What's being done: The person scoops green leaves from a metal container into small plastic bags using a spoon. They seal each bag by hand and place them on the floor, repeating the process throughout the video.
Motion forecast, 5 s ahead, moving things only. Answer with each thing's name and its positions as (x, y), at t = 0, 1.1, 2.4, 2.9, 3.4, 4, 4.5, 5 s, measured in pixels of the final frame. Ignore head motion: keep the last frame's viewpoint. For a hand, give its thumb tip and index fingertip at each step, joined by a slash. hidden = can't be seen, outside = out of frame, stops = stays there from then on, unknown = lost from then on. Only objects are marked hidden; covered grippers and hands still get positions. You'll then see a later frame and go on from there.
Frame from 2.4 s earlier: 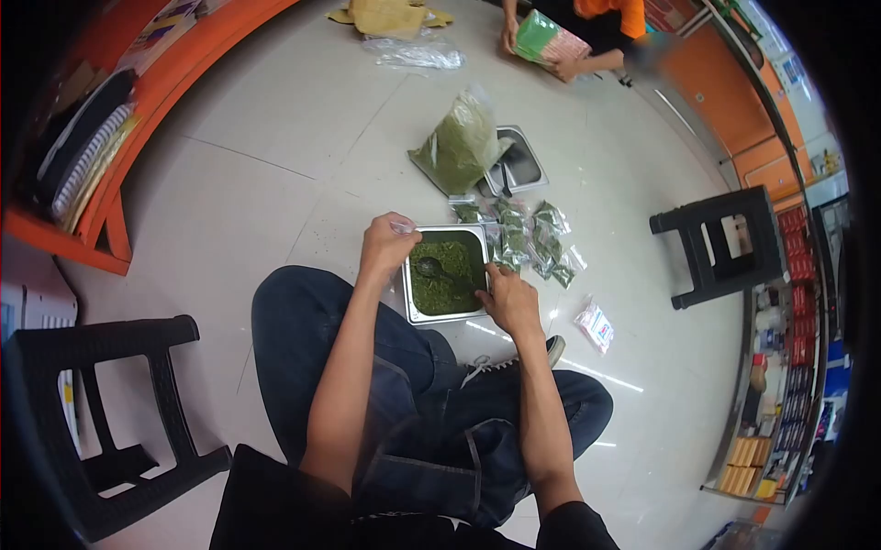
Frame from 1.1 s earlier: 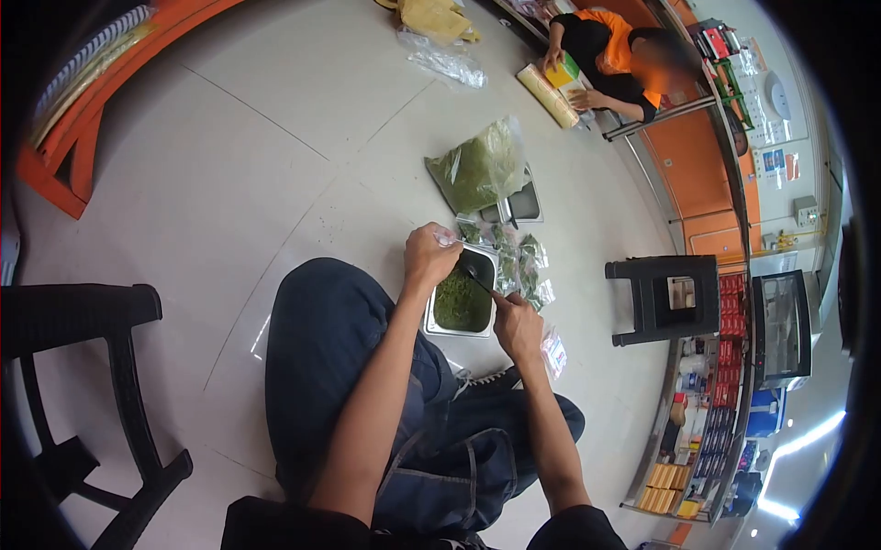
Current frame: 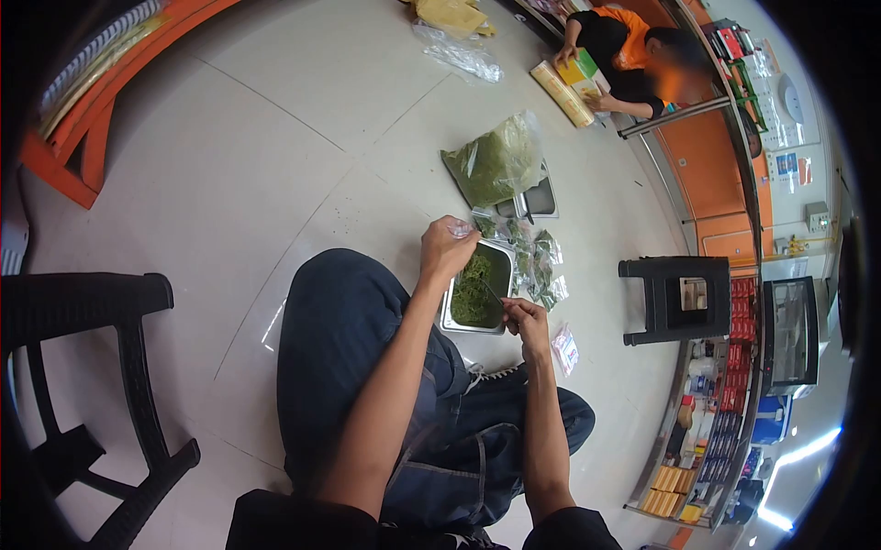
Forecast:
black spoon: (490, 290) (491, 287) (494, 284) (496, 281) (517, 283) (517, 288) (524, 288) (536, 280)
small clear zip bag: (461, 230) (447, 228) (446, 229) (466, 233) (490, 259) (493, 273) (498, 272) (487, 241)
left hand: (472, 236)/(465, 231) (468, 228)/(457, 228) (468, 229)/(456, 229) (485, 238)/(468, 225) (489, 269)/(497, 246) (486, 285)/(507, 254) (499, 286)/(509, 248) (503, 264)/(491, 228)
right hand: (508, 307)/(500, 300) (512, 307)/(508, 311) (511, 304)/(509, 308) (515, 304)/(513, 308) (539, 313)/(537, 313) (543, 306)/(544, 304) (548, 312)/(544, 302) (555, 310)/(553, 306)

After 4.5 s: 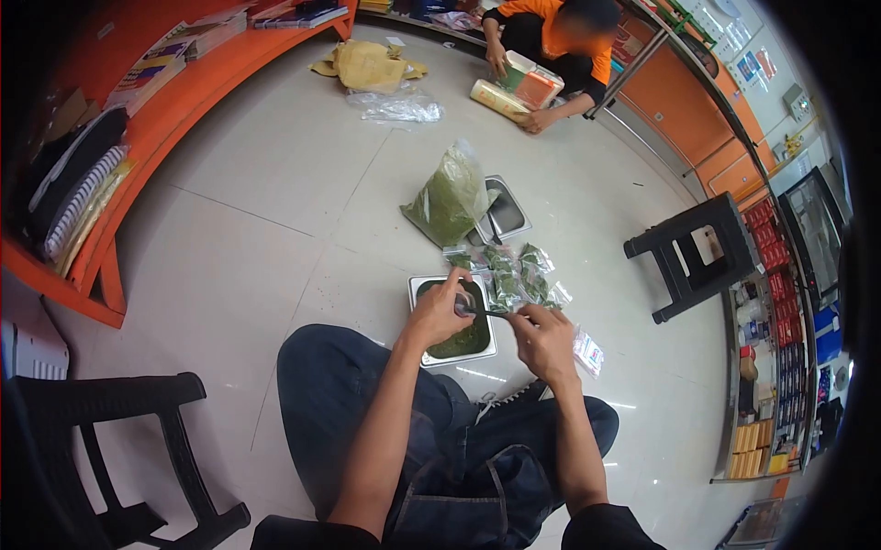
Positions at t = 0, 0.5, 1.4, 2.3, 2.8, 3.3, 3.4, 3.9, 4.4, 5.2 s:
black spoon: (485, 312) (505, 300) hidden hidden hidden hidden hidden hidden (459, 334) (459, 334)
small clear zip bag: (463, 304) (442, 280) (471, 321) (476, 310) (477, 310) (473, 317) (474, 317) (475, 315) (486, 311) (582, 304)
left hand: (469, 316)/(465, 278) (464, 295)/(442, 266) (495, 308)/(491, 296) (492, 295)/(490, 293) (494, 297)/(492, 293) (498, 308)/(496, 304) (503, 310)/(501, 307) (516, 310)/(516, 306) (508, 326)/(506, 320) (479, 287)/(473, 286)
right hand: (518, 328)/(508, 320) (534, 322)/(532, 318) (508, 323)/(507, 317) (525, 304)/(522, 305) (520, 307)/(520, 306) (516, 313)/(516, 311) (516, 313)/(516, 310) (512, 314)/(511, 309) (534, 313)/(530, 311) (625, 318)/(622, 316)

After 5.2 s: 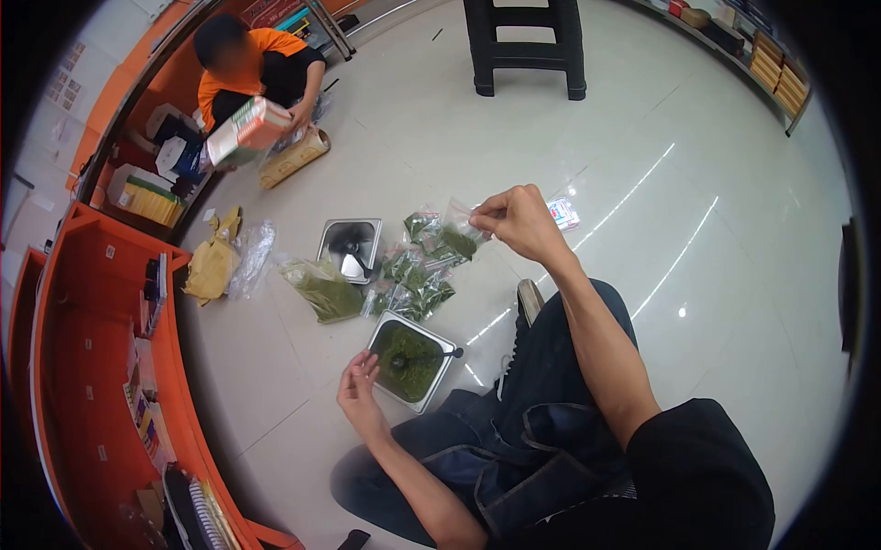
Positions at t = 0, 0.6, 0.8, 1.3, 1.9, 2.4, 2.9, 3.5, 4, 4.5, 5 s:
pack of empty zip bags: (562, 214) (562, 214) (562, 214) (553, 216) (557, 210) (553, 212) (555, 199) (522, 206) (508, 205) (515, 198) (519, 194)
left hand: (355, 364)/(363, 354) (315, 385)/(330, 371) (309, 390)/(324, 378) (311, 380)/(325, 371) (316, 376)/(330, 369) (319, 375)/(332, 367) (249, 511)/(278, 496) (279, 539)/(294, 536) (300, 546)/(301, 547) (310, 546)/(296, 547) outside/(284, 528)
right hand: (478, 219)/(478, 215) (441, 258)/(431, 249) (451, 210)/(447, 204) (528, 237)/(522, 223) (530, 216)/(532, 210) (532, 215)/(528, 216) (529, 233)/(528, 216) (505, 212)/(512, 211) (494, 226)/(498, 219) (509, 224)/(508, 222) (517, 228)/(513, 222)

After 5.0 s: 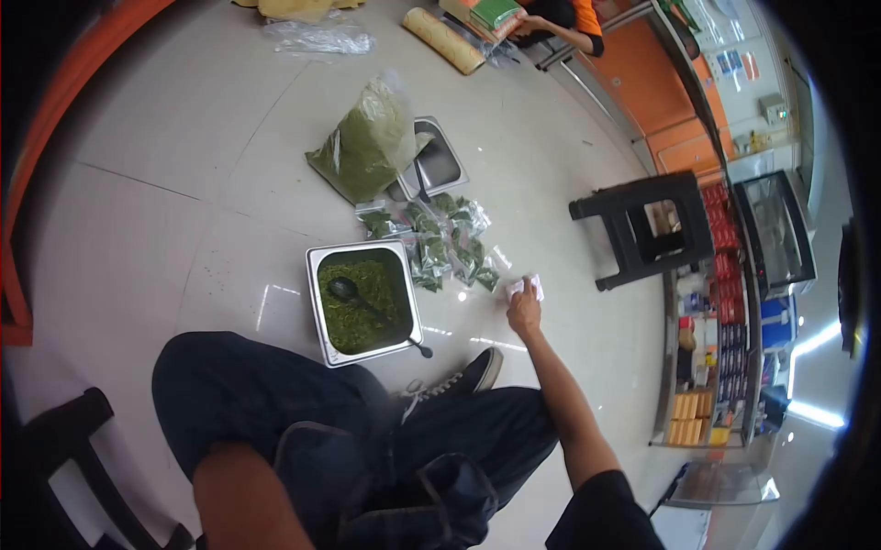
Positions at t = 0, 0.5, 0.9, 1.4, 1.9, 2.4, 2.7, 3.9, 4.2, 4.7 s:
small clear zip bag: hidden hidden hidden (569, 280) (499, 260) (445, 295) (428, 294) (399, 294) (405, 305) (399, 312)
right hand: (511, 308)/(512, 302) (510, 296)/(517, 296) (545, 266)/(547, 272) (583, 266)/(577, 271) (521, 260)/(509, 258) (480, 278)/(458, 289) (470, 280)/(453, 286) (423, 330)/(422, 312) (429, 328)/(434, 316) (427, 338)/(433, 325)

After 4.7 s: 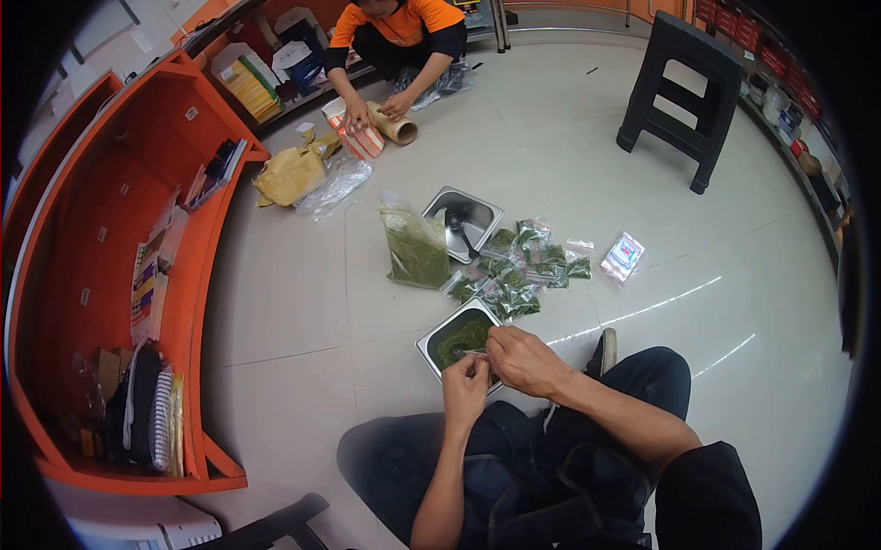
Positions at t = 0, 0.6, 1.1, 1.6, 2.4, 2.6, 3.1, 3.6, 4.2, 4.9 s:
black spoon: hidden hidden hidden hidden hidden hidden hidden (478, 351) (495, 326) (496, 348)
small clear zip bag: (471, 356) (463, 347) (470, 344) (479, 349) (489, 351) (486, 368) (473, 367) (432, 382) (435, 374) (440, 366)
left hand: (481, 354)/(490, 365) (484, 356)/(485, 362) (484, 356)/(488, 362) (484, 359)/(491, 373) (490, 366)/(476, 347) (491, 374)/(484, 352) (476, 365)/(465, 354) (432, 348)/(433, 355) (433, 345)/(437, 348) (438, 345)/(441, 342)
right hand: (497, 364)/(497, 353) (494, 360)/(496, 354) (493, 361)/(497, 355) (497, 343)/(502, 335) (485, 363)/(478, 347) (479, 390)/(471, 380) (481, 373)/(472, 364) (510, 361)/(505, 338) (513, 329)/(517, 331) (521, 351)/(513, 346)

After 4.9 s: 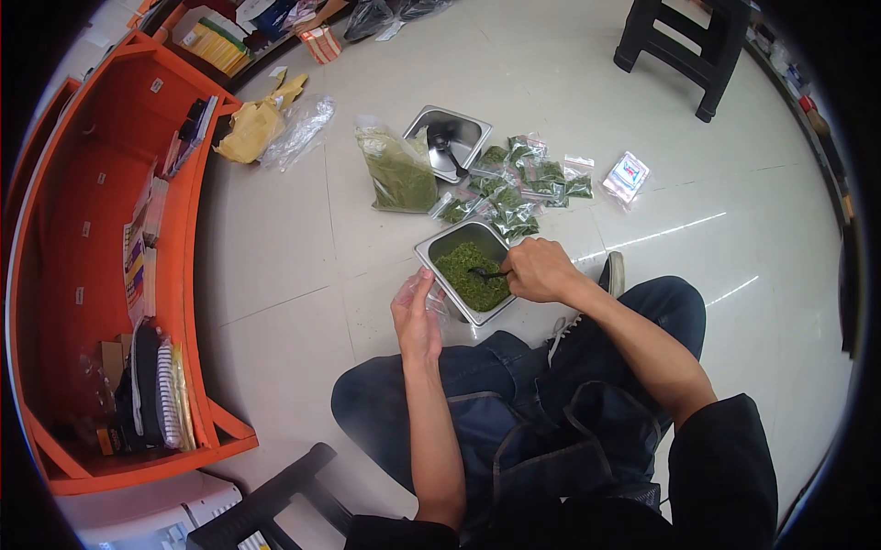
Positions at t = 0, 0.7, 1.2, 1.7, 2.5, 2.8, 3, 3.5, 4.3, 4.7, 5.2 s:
black spoon: (491, 274) (487, 275) (476, 268) (478, 271) (474, 269) (475, 268) (475, 267) (475, 265) (473, 253) (472, 264) (455, 282)
small clear zip bag: (429, 297) (424, 305) (422, 312) (420, 308) (416, 306) (417, 306) (417, 306) (410, 301) (430, 288) stops
left hand: (425, 273)/(430, 270) (422, 275)/(424, 273) (417, 276)/(417, 281) (416, 275)/(417, 281) (415, 275)/(415, 280) (415, 275)/(416, 281) (416, 275)/(416, 280) (419, 274)/(416, 280) (445, 290)/(426, 274) (452, 289)/(434, 271) (460, 280)/(438, 272)
right hand: (520, 276)/(511, 271) (520, 258)/(513, 264) (518, 255)/(513, 258) (519, 252)/(514, 258) (512, 257)/(511, 263) (511, 256)/(509, 262) (511, 255)/(509, 262) (512, 250)/(507, 252) (520, 234)/(511, 231) (514, 246)/(507, 243) (498, 266)/(484, 260)

